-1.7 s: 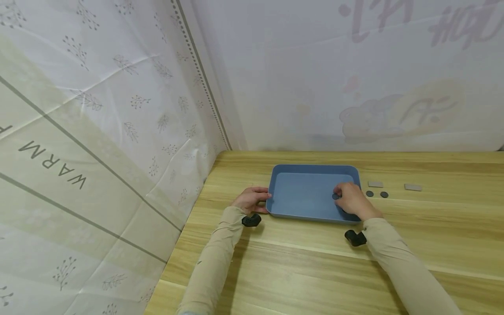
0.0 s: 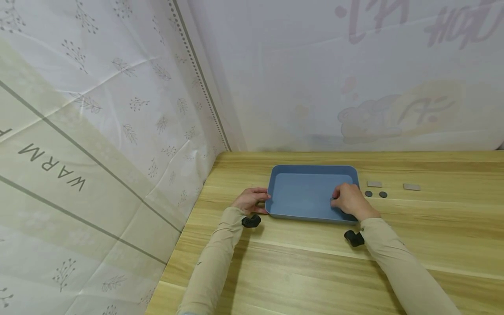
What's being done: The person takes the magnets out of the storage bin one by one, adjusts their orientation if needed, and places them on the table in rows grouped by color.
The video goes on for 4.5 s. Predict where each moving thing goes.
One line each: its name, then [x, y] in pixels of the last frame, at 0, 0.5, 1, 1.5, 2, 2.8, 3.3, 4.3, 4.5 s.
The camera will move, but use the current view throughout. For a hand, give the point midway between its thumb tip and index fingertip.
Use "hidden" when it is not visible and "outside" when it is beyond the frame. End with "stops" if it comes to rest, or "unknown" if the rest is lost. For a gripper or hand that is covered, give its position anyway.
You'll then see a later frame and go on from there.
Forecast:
dark gray round magnet: [332, 200] [332, 200] [331, 202] [332, 200] [332, 190] [341, 188] [348, 186] [370, 184] [377, 184]
right hand: [328, 202] [327, 202] [327, 204] [327, 203] [326, 193] [333, 189] [340, 187] [364, 184] [371, 183]

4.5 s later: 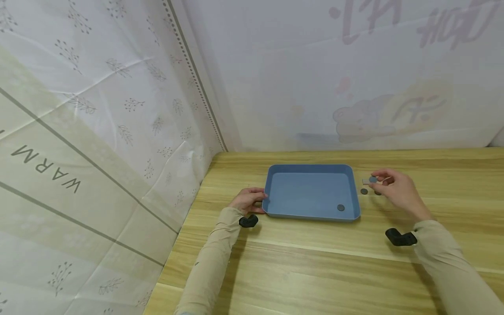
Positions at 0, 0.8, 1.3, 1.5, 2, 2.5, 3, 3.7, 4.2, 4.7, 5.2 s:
dark gray round magnet: [373, 179] [391, 186] [393, 191] stops
right hand: [366, 179] [384, 187] [387, 193] [387, 192] [387, 193] [387, 194] [388, 193] [388, 193] [388, 190] [371, 179] [349, 188]

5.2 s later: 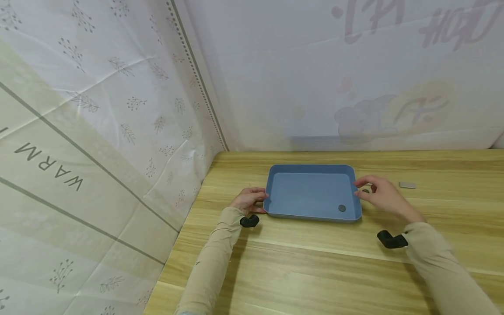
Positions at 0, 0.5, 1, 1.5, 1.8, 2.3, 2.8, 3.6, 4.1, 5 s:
dark gray round magnet: [342, 208] [342, 208] [342, 208] [342, 208] [342, 208] [342, 209] [343, 210] [344, 210] [343, 208] [353, 188]
right hand: [350, 189] [341, 203] [338, 208] [337, 210] [337, 211] [338, 212] [338, 212] [340, 213] [340, 212] [347, 191]

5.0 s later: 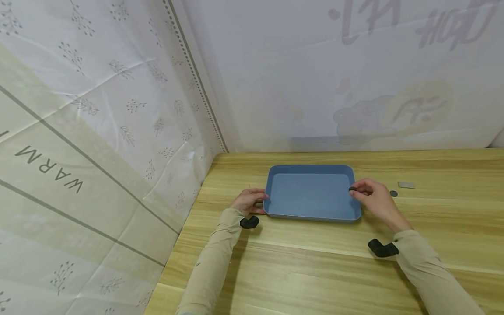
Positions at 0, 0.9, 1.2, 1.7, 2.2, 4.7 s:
dark gray round magnet: [352, 188] [369, 187] [375, 187] [387, 187] [400, 186] hidden
right hand: [346, 191] [363, 187] [369, 187] [380, 188] [391, 187] unknown

